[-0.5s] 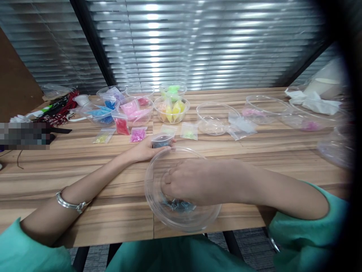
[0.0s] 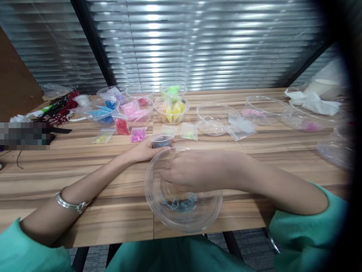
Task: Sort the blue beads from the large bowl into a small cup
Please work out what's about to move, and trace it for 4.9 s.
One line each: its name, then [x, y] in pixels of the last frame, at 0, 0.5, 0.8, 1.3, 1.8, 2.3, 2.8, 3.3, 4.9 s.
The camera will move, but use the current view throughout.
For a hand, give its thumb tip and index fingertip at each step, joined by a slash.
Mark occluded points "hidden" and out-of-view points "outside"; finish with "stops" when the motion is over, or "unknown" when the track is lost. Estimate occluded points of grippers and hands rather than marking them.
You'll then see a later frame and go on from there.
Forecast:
small clear bag of blue beads: [162, 141] [159, 141] [158, 142] [160, 136] [154, 139] [156, 140] [154, 145] [159, 140] [160, 140]
left hand: [173, 150]/[175, 144] [172, 149]/[170, 147] [171, 151]/[168, 148] [165, 135]/[170, 129] [164, 135]/[171, 138] [170, 144]/[170, 138] [154, 131]/[163, 145] [154, 122]/[170, 131] [156, 128]/[168, 135]

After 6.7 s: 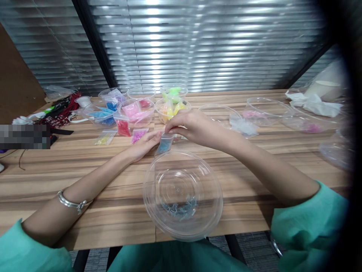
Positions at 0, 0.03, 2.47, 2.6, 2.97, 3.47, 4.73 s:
left hand: [162, 132]/[174, 133] [162, 132]/[174, 133] [163, 133]/[173, 133] [163, 133]/[173, 133] [163, 133]/[173, 134] [164, 134]/[174, 134] [167, 139]/[175, 138]
right hand: [173, 130]/[167, 135] [173, 130]/[167, 135] [171, 190]/[169, 205] unknown

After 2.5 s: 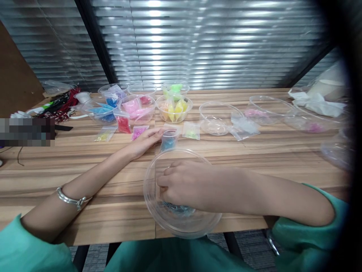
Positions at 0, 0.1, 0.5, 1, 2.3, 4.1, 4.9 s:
large clear plastic bowl: [183, 193] [184, 194] [189, 197] [187, 196] [187, 196] [180, 183] hidden
left hand: [164, 130]/[174, 131] [164, 130]/[174, 131] [164, 130]/[174, 131] [165, 131]/[175, 132] [167, 136]/[176, 135] stops

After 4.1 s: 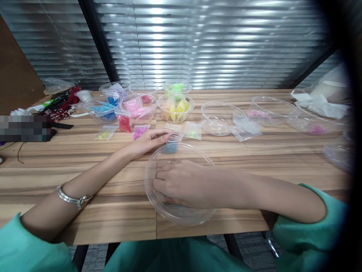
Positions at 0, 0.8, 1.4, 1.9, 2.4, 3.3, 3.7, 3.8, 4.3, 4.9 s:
small clear bag of blue beads: [172, 144] [173, 143] [173, 143] [173, 143] [173, 143] [173, 143] [173, 144] [172, 144] [168, 150] [172, 145]

